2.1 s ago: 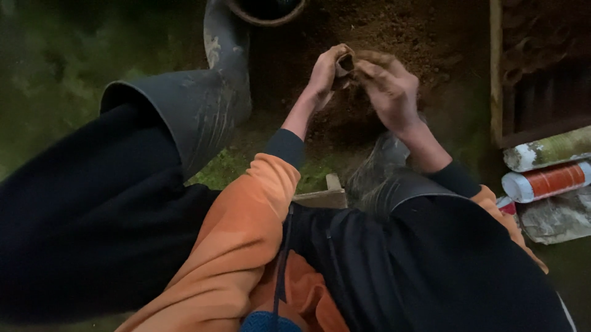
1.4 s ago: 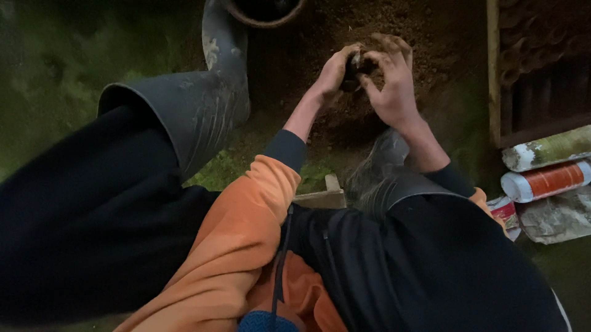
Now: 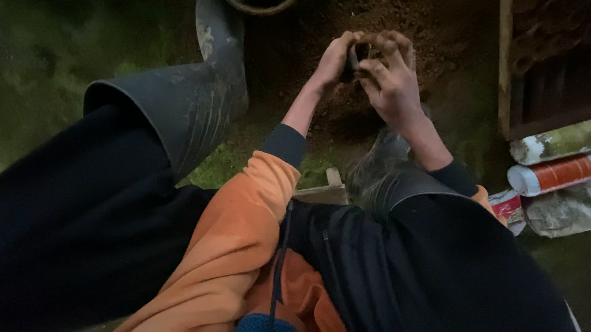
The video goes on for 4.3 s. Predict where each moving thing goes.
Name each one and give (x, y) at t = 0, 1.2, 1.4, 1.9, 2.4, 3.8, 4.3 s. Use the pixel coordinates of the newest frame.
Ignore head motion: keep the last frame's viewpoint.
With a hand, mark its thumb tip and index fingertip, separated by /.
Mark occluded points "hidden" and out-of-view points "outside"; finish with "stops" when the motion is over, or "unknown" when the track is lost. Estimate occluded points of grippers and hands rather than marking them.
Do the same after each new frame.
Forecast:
small plastic seedling bag: (357, 57) (360, 61) (365, 55) (336, 51) (347, 52) (365, 61) (365, 63)
left hand: (359, 34)/(353, 53) (365, 46)/(370, 52) (369, 47)/(373, 53) (337, 31)/(349, 39) (345, 34)/(353, 42) (369, 39)/(373, 40) (374, 41)/(379, 38)
right hand: (361, 72)/(362, 63) (363, 74)/(378, 45) (355, 77)/(365, 49) (371, 75)/(381, 43) (378, 63)/(375, 47) (370, 67)/(370, 60) (363, 71)/(370, 66)

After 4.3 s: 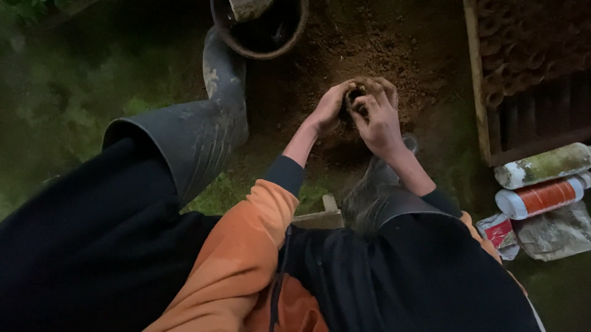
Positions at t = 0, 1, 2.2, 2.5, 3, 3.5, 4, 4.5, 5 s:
small plastic seedling bag: (353, 101) (346, 97) (311, 97) (340, 101) (354, 94) (359, 95) (341, 94) (340, 97) (339, 99)
left hand: (359, 83)/(365, 80) (345, 81)/(355, 86) (309, 84)/(318, 90) (341, 84)/(350, 92) (351, 76)/(362, 84) (357, 74)/(366, 84) (345, 74)/(354, 80) (345, 80)/(353, 89) (341, 84)/(343, 94)
right hand: (351, 109)/(357, 105) (343, 111)/(355, 84) (334, 120)/(329, 114) (338, 113)/(342, 89) (352, 108)/(350, 88) (355, 108)/(354, 85) (344, 114)/(360, 83) (334, 117)/(338, 93) (330, 118)/(331, 98)

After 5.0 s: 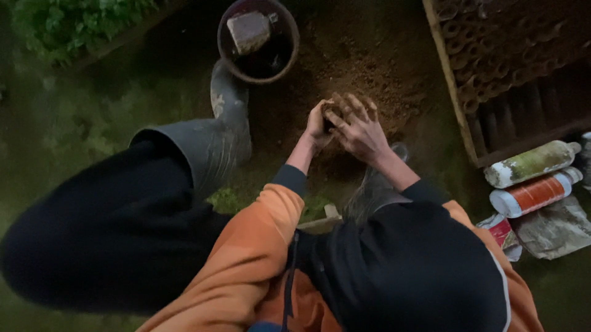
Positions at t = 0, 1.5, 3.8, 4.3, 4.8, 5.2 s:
left hand: (332, 101)/(336, 109) (333, 99)/(341, 106) (369, 103)/(352, 100) (338, 114)/(326, 111) (326, 131)/(319, 129) (298, 112)/(283, 106)

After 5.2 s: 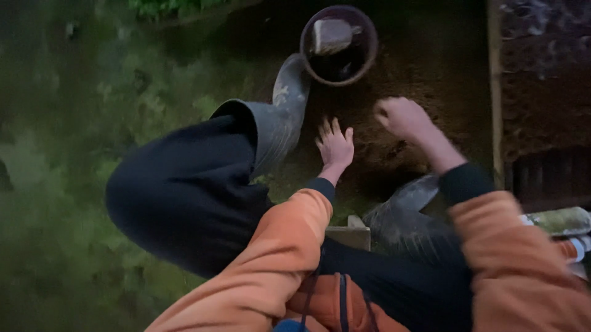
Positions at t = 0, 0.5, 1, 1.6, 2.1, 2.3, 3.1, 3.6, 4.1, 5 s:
small plastic seedling bag: hidden hidden hidden (360, 65) (376, 97) (385, 98) (434, 104) (443, 114) (441, 102) (435, 94)
left hand: (350, 130)/(335, 121) (376, 147)/(363, 129) (357, 127)/(353, 115) (332, 88)/(330, 84) (338, 92)/(333, 100) (353, 96)/(357, 104) (432, 103)/(428, 104) (441, 106)/(441, 105) (434, 101)/(437, 103) (427, 97)/(429, 98)
right hand: (378, 120)/(382, 117) (332, 77)/(330, 70) (339, 65)/(335, 60) (366, 64)/(363, 59) (384, 95)/(383, 91) (391, 96)/(392, 93) (442, 102)/(447, 96) (454, 98)/(452, 99) (456, 94)/(455, 94) (437, 98)/(438, 100)

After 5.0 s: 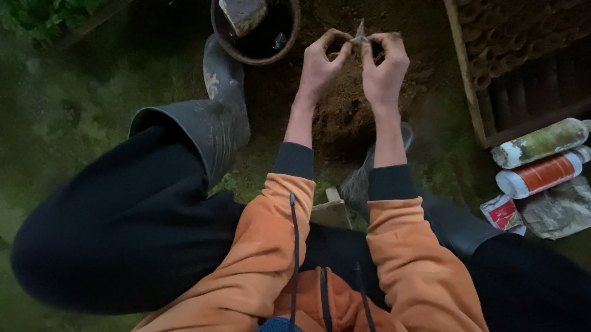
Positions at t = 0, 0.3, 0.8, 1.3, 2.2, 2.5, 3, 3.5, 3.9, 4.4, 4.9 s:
small plastic seedling bag: (359, 38) (359, 38) (345, 48) (358, 47) (358, 38) (355, 32) (325, 25) (339, 47) (341, 84) (342, 95) (340, 95)
left hand: (350, 44)/(354, 44) (356, 47)/(356, 30) (341, 43)/(350, 36) (341, 41)/(348, 32) (354, 39)/(354, 26) (353, 37)/(351, 16) (321, 30)/(318, 12) (339, 59)/(345, 34) (354, 113)/(358, 96) (349, 124)/(337, 118) (348, 121)/(339, 120)
right hand: (365, 42)/(366, 43) (366, 44)/(368, 46) (379, 45)/(384, 35) (374, 40)/(369, 43) (372, 39)/(365, 33) (360, 38)/(355, 32) (450, 74)/(444, 33) (354, 125)/(378, 87) (377, 110)/(377, 91) (356, 103)/(351, 84) (367, 106)/(357, 81)

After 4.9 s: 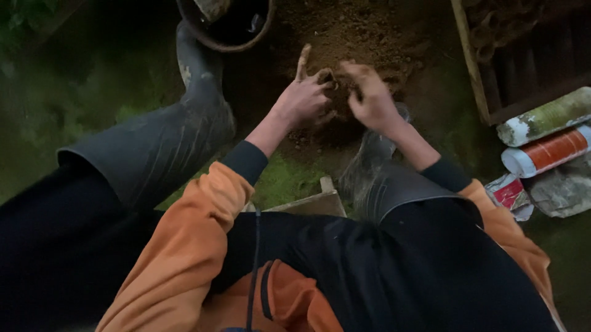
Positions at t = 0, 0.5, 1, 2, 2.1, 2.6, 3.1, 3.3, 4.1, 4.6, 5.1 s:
small plastic seedling bag: (325, 80) (316, 79) (326, 82) (309, 75) (316, 79) (327, 82) (314, 81) (315, 81) (321, 80) (314, 75) (324, 79)
left hand: (336, 109)/(327, 107) (330, 109)/(313, 108) (333, 113)/(321, 106) (323, 104)/(306, 103) (328, 106)/(313, 104) (335, 110)/(321, 107) (325, 106)/(310, 106) (326, 107)/(309, 108) (317, 100)/(313, 106) (326, 98)/(310, 99) (333, 103)/(320, 104)
right hand: (354, 91)/(341, 64) (344, 108)/(358, 70) (352, 93)/(351, 76) (352, 98)/(352, 76) (360, 97)/(353, 81) (347, 98)/(348, 63) (354, 109)/(359, 75) (366, 95)/(358, 78) (345, 89)/(325, 68) (361, 121)/(368, 84) (360, 95)/(363, 80)

